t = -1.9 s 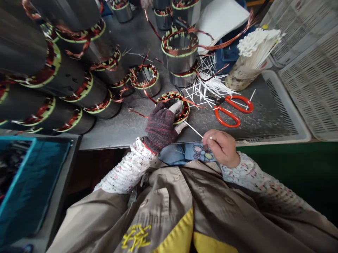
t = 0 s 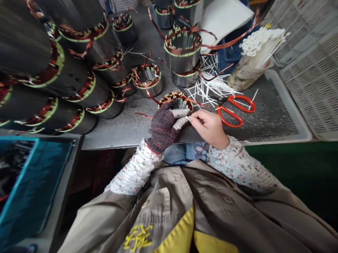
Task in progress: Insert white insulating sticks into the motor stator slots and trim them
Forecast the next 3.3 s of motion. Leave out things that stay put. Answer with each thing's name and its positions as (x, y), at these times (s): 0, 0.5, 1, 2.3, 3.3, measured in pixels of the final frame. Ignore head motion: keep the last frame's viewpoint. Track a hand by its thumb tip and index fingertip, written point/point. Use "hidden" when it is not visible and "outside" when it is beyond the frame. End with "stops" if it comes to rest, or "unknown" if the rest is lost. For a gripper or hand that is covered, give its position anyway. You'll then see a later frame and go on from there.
white insulating stick: (189, 119) (198, 117) (194, 106) hidden hidden
white insulating stick: hidden hidden hidden (265, 54) (197, 119)
left hand: (188, 117)/(189, 112) (188, 119)/(189, 113) (198, 123)/(193, 110) (191, 125)/(189, 120) (189, 117)/(192, 105)
right hand: (190, 118)/(192, 125) (200, 118)/(199, 130) (210, 87)/(208, 103) (254, 61)/(254, 66) (200, 119)/(197, 125)

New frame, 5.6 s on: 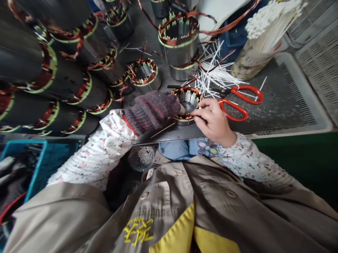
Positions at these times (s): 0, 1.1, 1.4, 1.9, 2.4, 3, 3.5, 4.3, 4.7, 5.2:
copper-wound motor stator: (185, 104) (178, 102) stops
white insulating stick: hidden (225, 95) (211, 131) (204, 128) (193, 119) (203, 126) (203, 118) (213, 137) (208, 134) (208, 133)
left hand: (178, 109)/(176, 110) (194, 114)/(188, 113) (196, 117)/(189, 93) (191, 121)/(184, 97) (190, 122)/(184, 96) (193, 122)/(186, 96) (192, 122)/(186, 95) stops
right hand: (196, 117)/(190, 116) (226, 115)/(224, 116) (220, 136)/(221, 137) (215, 144)/(215, 148) (207, 122)/(203, 130) (216, 131)/(218, 141) (218, 136)/(208, 134) (195, 128)/(201, 132) (191, 118)/(196, 124) (194, 119)/(199, 125)

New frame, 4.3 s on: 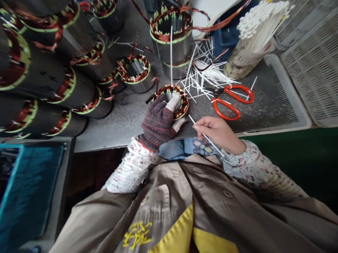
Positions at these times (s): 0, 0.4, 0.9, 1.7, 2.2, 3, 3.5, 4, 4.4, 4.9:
yellow-handled awl: hidden hidden hidden hidden hidden hidden hidden hidden (212, 123) (193, 116)
white insulating stick: (171, 56) (172, 55) (170, 54) (171, 55) (171, 55) (168, 59) (165, 59) stops
white insulating stick: (191, 63) (191, 63) (190, 63) (191, 62) (190, 63) (183, 65) stops
white insulating stick: (206, 136) (201, 133) (201, 133) (199, 136) (197, 136) hidden hidden hidden hidden (206, 130)
left hand: (185, 121)/(179, 95) (184, 121)/(179, 95) (183, 120)/(179, 95) (183, 120)/(179, 95) (183, 120)/(180, 95) (186, 117)/(184, 91) (182, 113)/(184, 91) (189, 112)/(184, 87) (188, 116)/(179, 92) (186, 115)/(180, 91)
right hand: (188, 127)/(194, 131) (184, 117)/(190, 124) (187, 119)/(192, 125) (187, 118)/(191, 125) (185, 118)/(188, 122) (277, 89)/(245, 106) unknown

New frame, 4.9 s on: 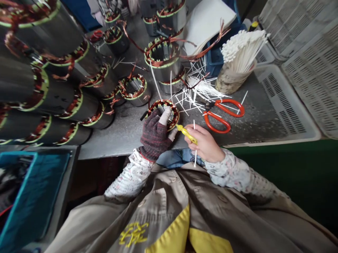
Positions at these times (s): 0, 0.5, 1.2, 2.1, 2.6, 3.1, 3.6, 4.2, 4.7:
yellow-handled awl: (182, 131) (312, 51) (266, 37) hidden hidden hidden hidden hidden hidden
white insulating stick: (156, 81) (154, 81) (153, 83) (158, 84) (158, 87) (157, 87) (155, 88) (156, 88) (160, 88)
white insulating stick: (171, 86) hidden hidden (175, 88) (174, 93) (173, 93) (172, 93) (172, 94) hidden
white insulating stick: (195, 143) (236, 103) (304, 35) (178, 133) (191, 145) (182, 137) (177, 134) (177, 135) (178, 129)
left hand: (177, 129)/(169, 108) (176, 126)/(172, 107) (176, 127)/(173, 108) (176, 134)/(171, 116) (175, 134)/(170, 116) unknown
right hand: (185, 128)/(184, 132) (309, 59)/(311, 57) (316, 7)/(308, 13) (174, 133)/(181, 138) (173, 137)/(183, 132) (174, 137)/(183, 134) (179, 134)/(180, 139) (177, 135)/(184, 145) (185, 112)/(187, 128)

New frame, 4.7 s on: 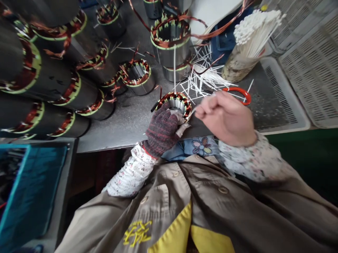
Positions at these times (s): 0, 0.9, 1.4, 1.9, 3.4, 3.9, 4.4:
copper-wound motor stator: (170, 110) (171, 111) (170, 110) (171, 111) (128, 56) stops
copper-wound motor stator: (171, 41) (171, 41) (171, 41) (171, 41) (163, 43) (177, 111) (178, 108)
red-handled scissors: (232, 96) (208, 108) (210, 115) (208, 124) (217, 100) (229, 98) (232, 95)
white insulating stick: (191, 114) (186, 92) (184, 84) (176, 102) hidden hidden hidden
right hand: (202, 94)/(200, 113) (200, 108)/(197, 94) (206, 114)/(205, 107) (201, 124)/(198, 115) (210, 110)/(210, 105) (225, 95)/(224, 95) (241, 46)/(238, 47)

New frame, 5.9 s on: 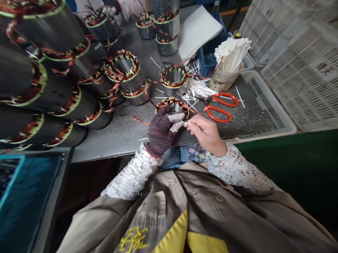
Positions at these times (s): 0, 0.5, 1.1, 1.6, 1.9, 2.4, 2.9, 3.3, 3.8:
copper-wound motor stator: (172, 115) (172, 115) (176, 114) (176, 114) (180, 114) (173, 115) stops
white insulating stick: (185, 124) (187, 126) (185, 107) hidden hidden hidden hidden hidden hidden
white insulating stick: hidden hidden hidden hidden hidden (238, 64) (196, 128) (192, 126) (185, 121)
left hand: (182, 122)/(185, 118) (181, 124)/(185, 119) (189, 125)/(178, 103) (168, 125)/(174, 122) (171, 128)/(179, 124) (184, 128)/(180, 124) (185, 127)/(182, 108) (186, 126)/(179, 103) (183, 121)/(186, 116)
right hand: (188, 122)/(186, 129) (189, 126)/(194, 137) (203, 87)/(196, 108) (177, 129)/(180, 127) (215, 87)/(213, 91) (234, 62)/(233, 67) (206, 152)/(203, 154) (198, 132)/(197, 137) (186, 121)/(189, 128)

